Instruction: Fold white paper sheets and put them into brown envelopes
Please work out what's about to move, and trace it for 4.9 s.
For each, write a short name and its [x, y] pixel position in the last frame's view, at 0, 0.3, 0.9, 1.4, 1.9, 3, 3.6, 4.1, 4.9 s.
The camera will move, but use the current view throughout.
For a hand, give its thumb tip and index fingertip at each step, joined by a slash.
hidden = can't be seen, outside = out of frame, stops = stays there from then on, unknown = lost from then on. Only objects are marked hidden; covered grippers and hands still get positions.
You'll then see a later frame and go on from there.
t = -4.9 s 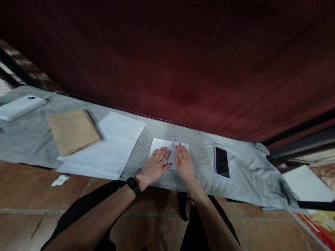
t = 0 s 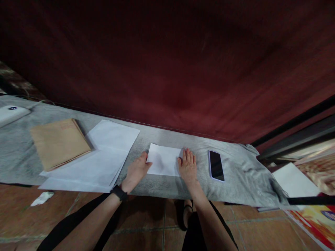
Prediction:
left hand: [149, 163]/[147, 160] [159, 159]/[159, 149] [165, 160]/[164, 151] [161, 161]/[159, 151] [160, 161]/[158, 151] [149, 158]/[154, 157] [153, 162]/[159, 160] [162, 168]/[164, 157] [163, 169]/[163, 157]
right hand: [180, 159]/[183, 151] [173, 162]/[174, 153] [174, 163]/[176, 153] [181, 161]/[185, 153] [185, 160]/[185, 158] [188, 159]/[185, 160] [184, 159]/[179, 155] [169, 166]/[171, 156] [185, 164]/[182, 163]

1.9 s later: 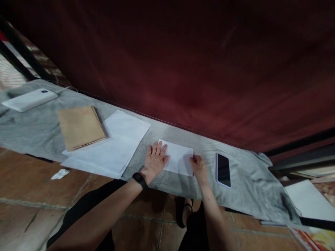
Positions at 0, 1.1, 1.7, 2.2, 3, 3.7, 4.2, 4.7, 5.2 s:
left hand: [167, 156]/[166, 146] [158, 151]/[162, 152] [161, 156]/[166, 155] [168, 163]/[171, 153] [169, 164]/[170, 153] [170, 165]/[170, 153] [175, 167]/[176, 155] [173, 167]/[173, 155] [172, 165]/[172, 154]
right hand: [192, 159]/[191, 157] [195, 158]/[193, 159] [191, 158]/[186, 153] [175, 163]/[178, 152] [191, 162]/[189, 162] stops

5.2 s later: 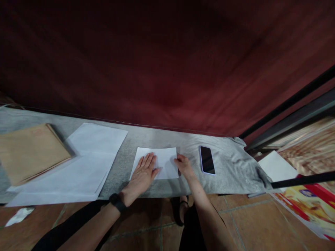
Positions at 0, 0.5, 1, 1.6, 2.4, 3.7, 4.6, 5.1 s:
left hand: [158, 169]/[156, 158] [155, 168]/[153, 156] [146, 164]/[145, 154] [149, 170]/[158, 162] [141, 165]/[150, 161] [142, 160]/[141, 152] [134, 163]/[142, 155] [140, 171]/[143, 172]
right hand: [176, 160]/[176, 163] [177, 159]/[177, 161] [178, 159]/[178, 160] [171, 165]/[173, 164] [173, 161]/[169, 158] [166, 179]/[156, 170] [171, 178]/[156, 172] [165, 169]/[162, 168]

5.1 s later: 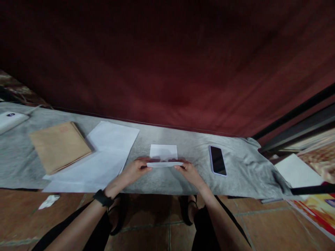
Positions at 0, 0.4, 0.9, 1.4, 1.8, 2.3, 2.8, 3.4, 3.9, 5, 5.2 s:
folded white paper sheet: [164, 157] [164, 154] [164, 154] [163, 154] [164, 154] [163, 153] [165, 153] [164, 153] [164, 154] [166, 144] [169, 159]
left hand: [151, 168]/[153, 168] [151, 158]/[149, 165] [152, 155]/[149, 160] [152, 154]/[150, 156] [152, 154]/[150, 156] [167, 156]/[163, 147] [161, 157]/[156, 147] [158, 158]/[155, 148] [155, 158]/[152, 148] [154, 150]/[154, 150] [154, 159]/[160, 160]
right hand: [175, 167]/[171, 166] [176, 156]/[174, 160] [176, 155]/[178, 155] [172, 153]/[173, 146] [159, 162]/[159, 152] [160, 164]/[161, 151] [174, 159]/[176, 150] [162, 161]/[162, 151] [171, 159]/[172, 150] [182, 151]/[181, 146] [189, 149]/[184, 145]

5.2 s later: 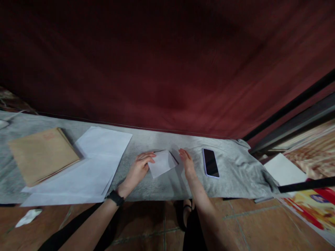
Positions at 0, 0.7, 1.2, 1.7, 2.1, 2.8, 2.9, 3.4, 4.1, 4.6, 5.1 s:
folded white paper sheet: [162, 163] [162, 163] [159, 165] [158, 167] [157, 167] [159, 166] [160, 165] [160, 166] [159, 166] [159, 166] [158, 158]
left hand: [147, 164]/[154, 165] [157, 167]/[157, 156] [157, 173]/[154, 159] [158, 174]/[154, 160] [158, 174]/[154, 160] [157, 174]/[154, 160] [156, 174]/[153, 161] [155, 173]/[153, 161] [152, 171]/[150, 155] [151, 165]/[148, 166] [152, 163]/[147, 164]
right hand: [183, 152]/[178, 149] [155, 168]/[154, 157] [164, 164]/[165, 154] [164, 164]/[163, 153] [161, 168]/[160, 157] [170, 163]/[171, 154] [171, 163]/[172, 154] [174, 162]/[173, 157] [171, 164]/[171, 161] [171, 159]/[172, 160] [169, 159]/[169, 158]

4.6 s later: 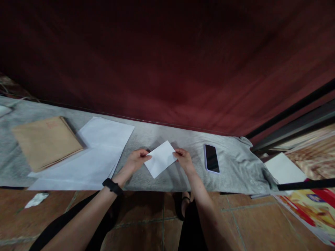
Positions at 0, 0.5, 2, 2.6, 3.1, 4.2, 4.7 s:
folded white paper sheet: [160, 159] [160, 151] [160, 154] [158, 154] [158, 154] [158, 151] [163, 151]
left hand: [152, 157]/[149, 158] [153, 156]/[148, 156] [151, 156]/[149, 156] [152, 153]/[152, 149] [162, 157]/[157, 146] [150, 151]/[146, 141] [155, 153]/[153, 144]
right hand: [173, 153]/[173, 154] [171, 152]/[171, 152] [154, 162]/[154, 153] [160, 161]/[164, 150] [164, 159]/[167, 149] [155, 164]/[159, 149] [169, 152]/[165, 150]

